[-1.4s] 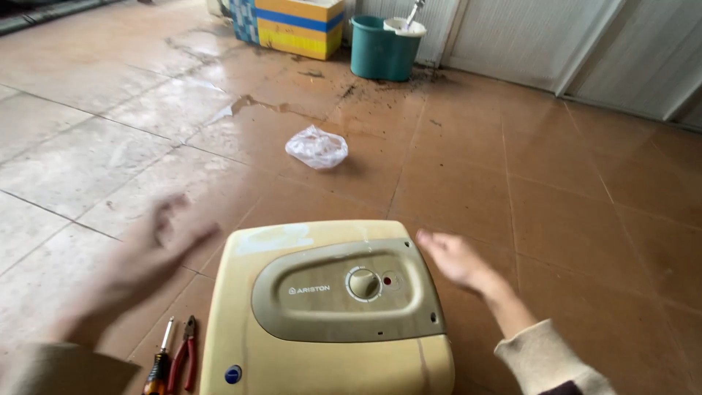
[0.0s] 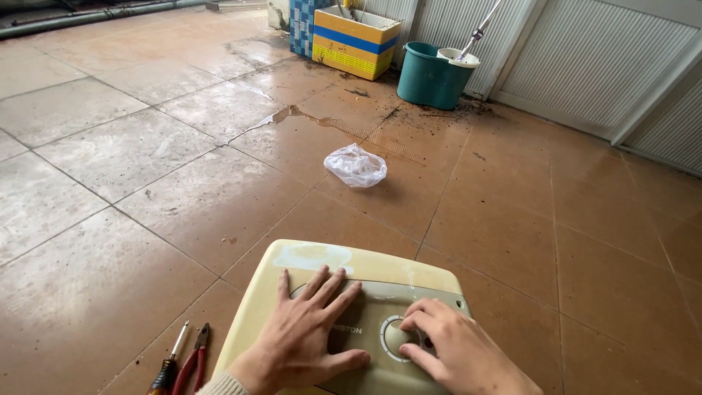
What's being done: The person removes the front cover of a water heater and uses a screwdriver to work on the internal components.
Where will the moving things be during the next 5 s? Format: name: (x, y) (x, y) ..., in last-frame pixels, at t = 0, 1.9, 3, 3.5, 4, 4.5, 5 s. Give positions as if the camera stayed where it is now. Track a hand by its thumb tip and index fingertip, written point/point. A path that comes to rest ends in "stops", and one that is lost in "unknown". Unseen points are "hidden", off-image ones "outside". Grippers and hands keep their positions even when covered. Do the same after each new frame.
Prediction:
gray oval water heater cover: (378, 335) (389, 305) (380, 319) (487, 305) (544, 341) (444, 370) (520, 366)
round control knob: (401, 338) (389, 306) (393, 351) (366, 335) (366, 337) outside (537, 344)
left hand: (369, 358)/(359, 282) (364, 325)/(369, 310) (360, 378)/(373, 346) (343, 345)/(363, 309) (354, 323)/(369, 315) outside (357, 338)/(361, 311)

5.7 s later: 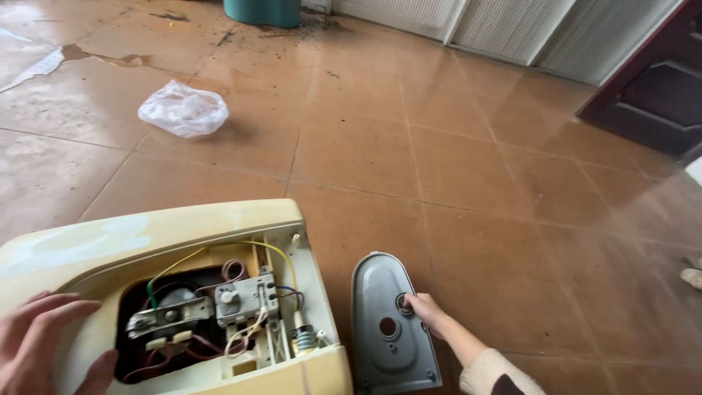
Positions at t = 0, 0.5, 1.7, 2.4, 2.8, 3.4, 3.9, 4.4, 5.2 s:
gray oval water heater cover: (389, 320) (379, 318) (366, 305) (366, 305) (366, 305) hidden hidden hidden hidden
orange and black screwdriver: outside outside outside outside outside outside outside outside (6, 319)
left hand: (115, 350)/(96, 303) (121, 358)/(110, 307) (92, 346)/(78, 302) outside outside (23, 312)/outside (43, 297)/(32, 234) (49, 289)/(39, 233) (51, 275)/(46, 230)
right hand: (408, 300)/(408, 305) (399, 328)/(396, 307) (379, 364)/(367, 342) unknown

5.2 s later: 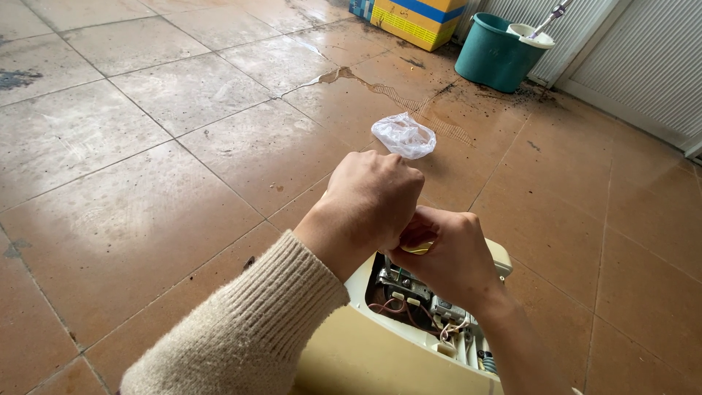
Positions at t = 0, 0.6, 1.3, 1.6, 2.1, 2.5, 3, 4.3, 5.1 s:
orange and black screwdriver: (395, 241) (419, 229) (420, 231) (424, 235) (429, 227) (428, 226) (415, 223) (398, 233) (336, 214)
left hand: (390, 225)/(397, 199) (443, 219)/(445, 187) (460, 216)/(452, 185) (463, 223)/(455, 186) (461, 220)/(459, 178) (460, 215)/(461, 175) (464, 220)/(449, 175) (450, 214)/(415, 184) (327, 160)/(318, 175)
right hand: (386, 250)/(396, 236) (406, 245)/(412, 234) (411, 244)/(420, 239) (413, 247)/(424, 250) (407, 241)/(410, 244) (396, 245)/(406, 241) (393, 255)/(400, 250) (396, 270)/(400, 264) (381, 273)/(388, 271)

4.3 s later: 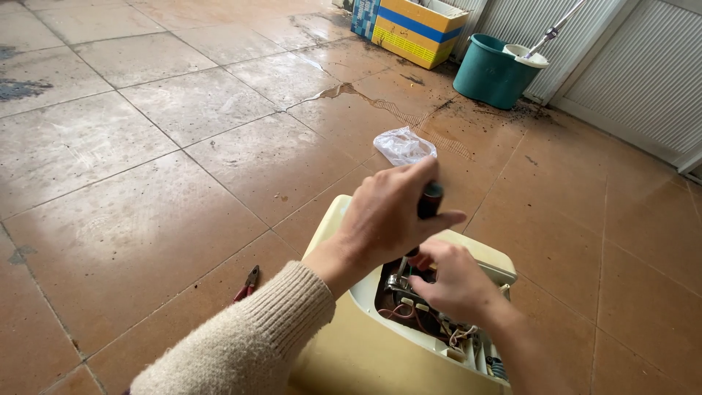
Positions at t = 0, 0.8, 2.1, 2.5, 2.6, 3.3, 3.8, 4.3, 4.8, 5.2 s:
orange and black screwdriver: (417, 235) (351, 221) (322, 219) (337, 224) (343, 230) (337, 232) (338, 229) (570, 292) (558, 307) (551, 320)
yellow-green ground wire: hidden (476, 267) (476, 267) (476, 267) (476, 267) (526, 258) (513, 331) (532, 231) stops
left hand: (461, 220)/(428, 192) (340, 169)/(330, 183) (302, 183)/(299, 200) (321, 180)/(318, 198) (321, 181)/(319, 199) (317, 184)/(316, 202) (320, 183)/(318, 201) (590, 246)/(580, 233) (606, 297)/(588, 271) (586, 317)/(573, 292)
right hand: (406, 277)/(409, 271) (391, 280)/(397, 278) outside outside (517, 371)/(516, 361) (522, 281)/(523, 255) (509, 314)/(524, 310) (538, 282)/(556, 270) (546, 321)/(562, 314) (533, 340)/(547, 345)

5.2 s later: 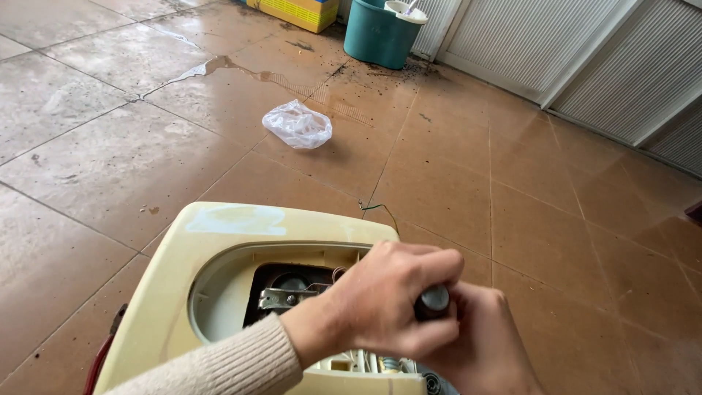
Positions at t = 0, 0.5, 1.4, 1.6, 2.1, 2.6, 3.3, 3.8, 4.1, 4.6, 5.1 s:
orange and black screwdriver: (422, 313) (440, 297) (438, 303) (425, 297) (426, 301) (414, 309) (420, 299) (430, 294) (440, 291) (436, 300) (431, 298)
left hand: (442, 317)/(427, 292) (468, 301)/(451, 282) (443, 302)/(456, 257) (452, 305)/(434, 256) (446, 318)/(454, 258) (436, 316)/(455, 273) (449, 317)/(433, 273) (450, 315)/(444, 271) (457, 320)/(448, 277) (444, 324)/(437, 288) (444, 321)/(437, 292)
right hand: (417, 327)/(430, 329) (431, 325)/(438, 324) (410, 324)/(438, 328) (412, 325)/(436, 327) (411, 326)/(428, 325) (408, 326)/(417, 324) (546, 361)/(537, 356) (568, 300)/(537, 296) (421, 300)/(456, 261) (441, 312)/(451, 252) (448, 306)/(445, 263)

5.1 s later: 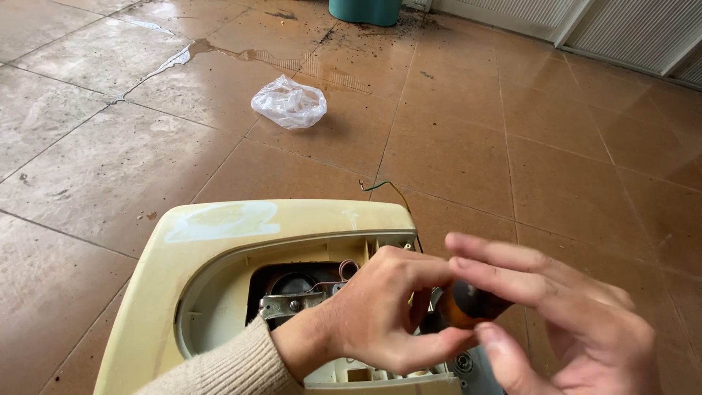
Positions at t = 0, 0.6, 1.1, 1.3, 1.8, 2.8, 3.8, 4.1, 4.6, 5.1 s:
orange and black screwdriver: (450, 309) (443, 303) (450, 298) (449, 293) (449, 293) (425, 311) (346, 221) (347, 221) (354, 224) (358, 227)
left hand: (470, 338)/(457, 297) (464, 331)/(429, 303) (458, 325)/(445, 304) (472, 332)/(437, 297) (468, 330)/(434, 296) (459, 316)/(423, 312) (383, 199)/(368, 237) (375, 192)/(350, 232) (380, 196)/(352, 232) (385, 202)/(355, 235)
right hand: (474, 320)/(464, 264) (464, 304)/(480, 276) (481, 295)/(509, 242) (453, 291)/(497, 251) (464, 294)/(510, 259) (446, 322)/(452, 329) (406, 346)/(423, 349) (405, 343)/(422, 346) (414, 348)/(408, 345) (410, 349)/(407, 345)

